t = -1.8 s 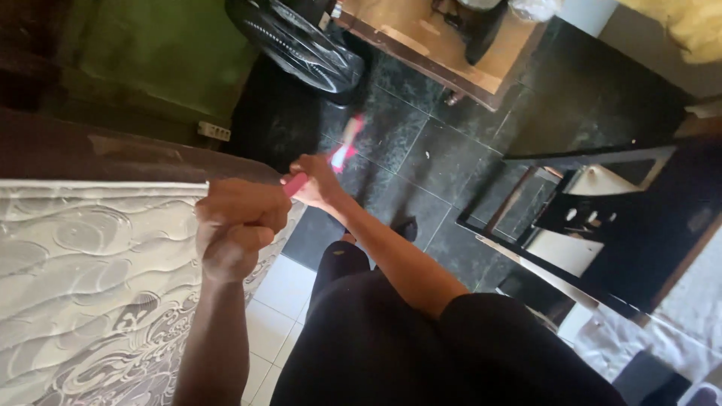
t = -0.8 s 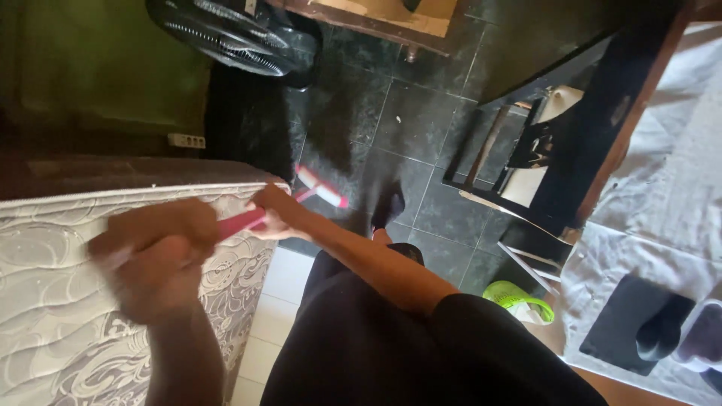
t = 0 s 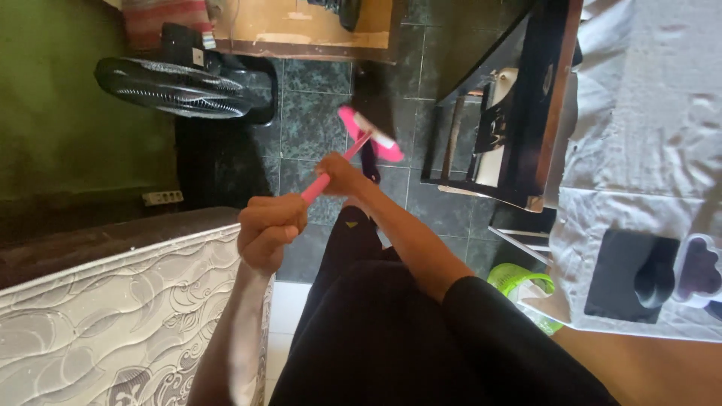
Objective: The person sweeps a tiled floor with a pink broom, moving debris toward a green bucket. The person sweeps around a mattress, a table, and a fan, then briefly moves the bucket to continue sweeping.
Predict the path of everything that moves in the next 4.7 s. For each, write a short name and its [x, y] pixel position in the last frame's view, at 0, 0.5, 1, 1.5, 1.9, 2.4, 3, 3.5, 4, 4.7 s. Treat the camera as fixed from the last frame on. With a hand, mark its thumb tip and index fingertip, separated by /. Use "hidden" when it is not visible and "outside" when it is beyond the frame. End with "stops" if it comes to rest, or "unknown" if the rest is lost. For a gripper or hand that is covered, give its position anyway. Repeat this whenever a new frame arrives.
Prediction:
pink broom: [350, 155] [295, 150] [296, 123] [324, 150] [356, 188] [371, 207] [357, 167] [333, 123] [328, 115] [361, 129]
left hand: [302, 228]/[283, 245] [165, 260]/[140, 271] [243, 216]/[234, 218] [258, 238]/[285, 219] [293, 221]/[297, 217] [310, 256]/[302, 243] [313, 189]/[308, 179] [303, 160]/[296, 145] [303, 158]/[296, 143] [303, 167]/[295, 153]
right hand: [322, 188]/[328, 181] [255, 191]/[265, 191] [285, 156]/[288, 148] [330, 177]/[330, 180] [373, 250]/[374, 250] [392, 272]/[396, 278] [376, 214]/[384, 219] [355, 148]/[360, 156] [351, 134]/[356, 137] [386, 165]/[390, 170]

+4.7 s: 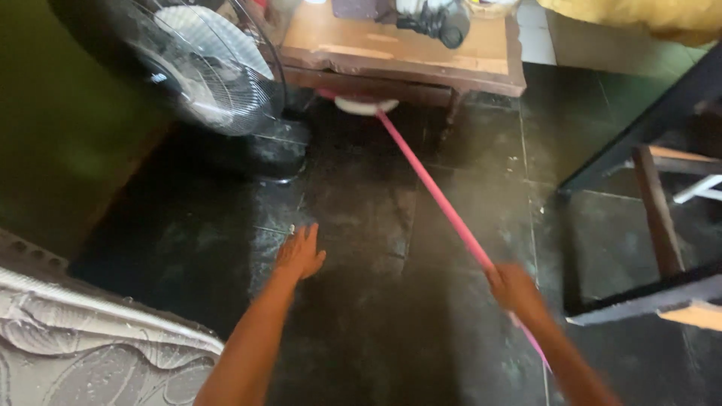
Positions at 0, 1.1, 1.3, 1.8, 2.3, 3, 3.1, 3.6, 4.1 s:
pink broom: [440, 201] [443, 184] [413, 179] [374, 154] [454, 217] [424, 159] [445, 184] [485, 171] [487, 214]
left hand: [323, 252]/[314, 225] [327, 247]/[318, 215] [325, 247]/[316, 216] [349, 257]/[346, 222] [330, 260]/[320, 231] [360, 249]/[351, 220] [367, 256]/[358, 225] [373, 237]/[351, 198] [370, 305]/[338, 253]
right hand: [487, 270]/[492, 286] [494, 234]/[504, 262] [447, 222]/[454, 243] [400, 205]/[402, 186] [549, 289]/[535, 273] [470, 228]/[469, 233] [504, 271]/[499, 267] [600, 265]/[564, 240] [604, 306]/[580, 289]

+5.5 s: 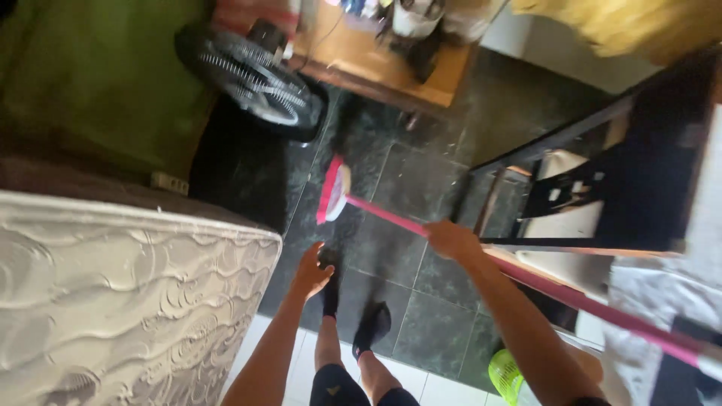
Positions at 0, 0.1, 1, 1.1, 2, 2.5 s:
pink broom: [412, 227] [410, 228] [483, 186] [494, 188] [489, 140] [583, 304]
left hand: [331, 268]/[322, 244] [328, 261]/[319, 235] [560, 203]/[602, 159] [552, 205]/[582, 187] [494, 132]/[480, 139] [558, 315]/[552, 304]
right hand: [436, 234]/[422, 232] [431, 232]/[421, 231] [376, 171]/[371, 171] [381, 171]/[375, 169] [564, 74]/[578, 54] [701, 306]/[666, 319]

